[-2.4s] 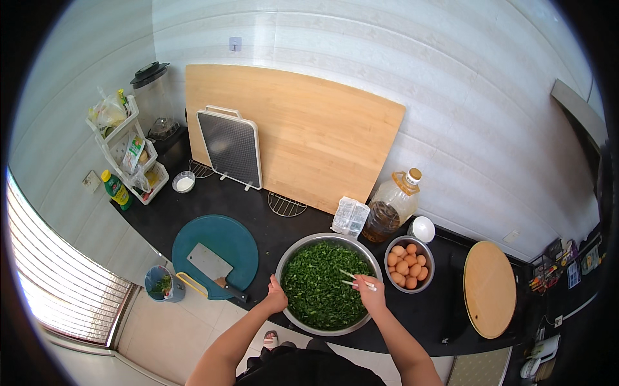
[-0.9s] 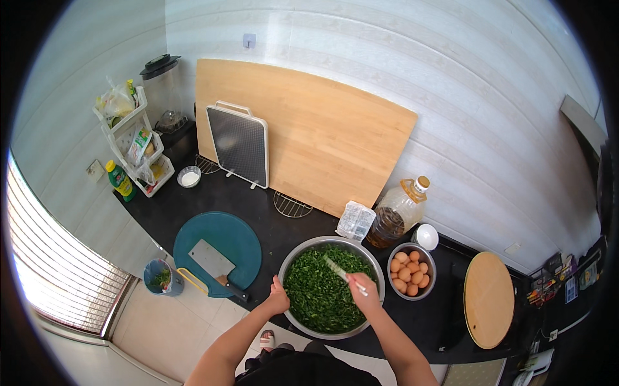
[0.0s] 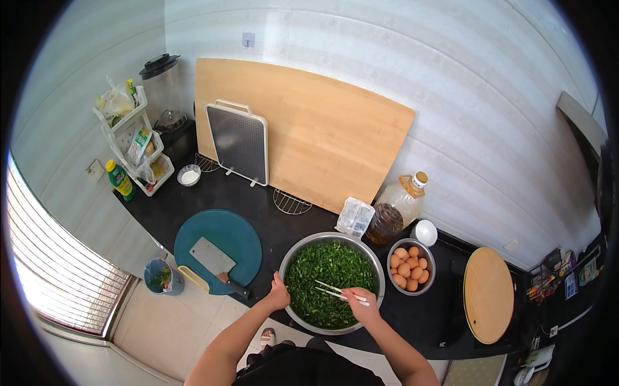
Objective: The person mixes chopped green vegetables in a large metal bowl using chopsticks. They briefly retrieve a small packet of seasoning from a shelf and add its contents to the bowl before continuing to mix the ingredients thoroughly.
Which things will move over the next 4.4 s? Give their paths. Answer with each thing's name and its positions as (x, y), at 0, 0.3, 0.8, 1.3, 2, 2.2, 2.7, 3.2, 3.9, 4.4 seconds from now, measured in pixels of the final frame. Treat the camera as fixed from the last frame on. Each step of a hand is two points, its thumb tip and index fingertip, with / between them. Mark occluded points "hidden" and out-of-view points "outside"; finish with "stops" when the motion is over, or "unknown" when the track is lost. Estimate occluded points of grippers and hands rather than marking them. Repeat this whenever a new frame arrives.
white chopstick: (341, 296) (319, 309) (315, 292) (324, 306) (354, 314) (348, 292) (362, 304) (356, 307) (378, 277) (391, 299)
white chopstick: (341, 290) (320, 307) (317, 290) (325, 303) (355, 312) (350, 291) (362, 302) (353, 299) (380, 273) (392, 294)
left hand: (287, 296)/(273, 272) (284, 295)/(275, 274) (277, 300)/(275, 296) (275, 300)/(275, 296) (287, 296)/(273, 274) stops
right hand: (341, 295)/(338, 293) (320, 309)/(317, 307) (317, 293)/(315, 289) (325, 307)/(322, 304) (351, 315)/(347, 311) (344, 292)/(342, 288) (357, 302)/(355, 299) (356, 303)/(352, 301) (380, 278)/(378, 278) (396, 297)/(392, 296)

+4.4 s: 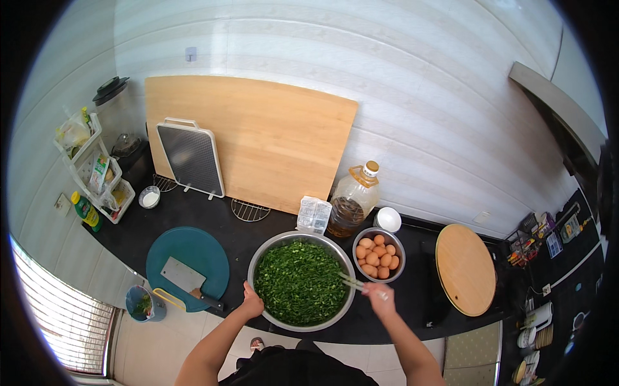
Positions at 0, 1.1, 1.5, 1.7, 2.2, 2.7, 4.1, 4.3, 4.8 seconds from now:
white chopstick: (364, 289) (373, 288) (344, 306) (360, 294) (318, 294) (286, 280) (282, 285) (300, 290) (290, 290)
white chopstick: (364, 285) (375, 284) (345, 301) (361, 288) (322, 289) (317, 286) (330, 295) (332, 294) (318, 300)
left hand: (261, 301)/(243, 280) (256, 300)/(239, 278) (254, 300)/(237, 278) (255, 300)/(236, 278) (314, 303)/(320, 305) (294, 292)/(299, 294) (268, 298)/(268, 296) (275, 304)/(279, 298) (273, 299)/(275, 297)
right hand: (368, 287)/(365, 287) (394, 284)/(383, 287) (365, 301)/(356, 303) (375, 292)/(366, 294) (328, 301)/(323, 299) (308, 311)/(317, 299) (339, 306)/(337, 302) (341, 307)/(338, 302) (334, 315)/(330, 310)

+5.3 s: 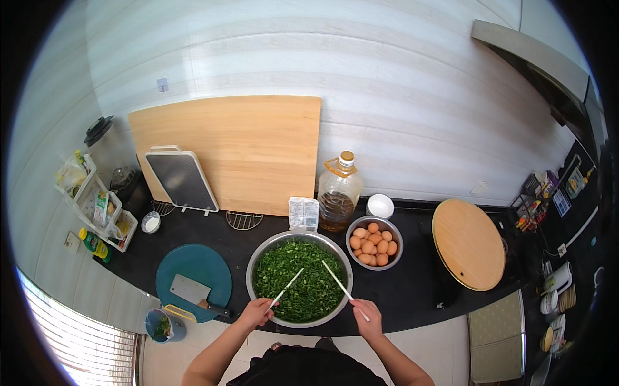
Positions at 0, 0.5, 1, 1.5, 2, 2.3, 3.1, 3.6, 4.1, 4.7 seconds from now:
white chopstick: (284, 289) (291, 291) (289, 288) (286, 285) (282, 290) (282, 290) (308, 301) (326, 299) (329, 295) (307, 304)
white chopstick: (345, 290) (359, 307) (338, 304) (309, 298) (325, 285) (326, 283) (318, 303) (326, 297) (327, 291) (305, 301)
left hand: (271, 301)/(278, 304) (276, 302)/(283, 306) (279, 302)/(284, 303) (273, 298)/(281, 303) (268, 300)/(279, 305) (269, 299)/(281, 303) (311, 301)/(320, 304) (276, 293)/(278, 292) (249, 301)/(242, 288) (260, 301)/(254, 289)
right hand: (356, 309)/(354, 303) (365, 325)/(364, 320) (350, 321)/(347, 316) (329, 314)/(324, 307) (331, 302)/(329, 296) (331, 301)/(329, 295) (318, 318)/(318, 310) (331, 298)/(333, 297) (332, 289)/(332, 292) (314, 297)/(316, 299)

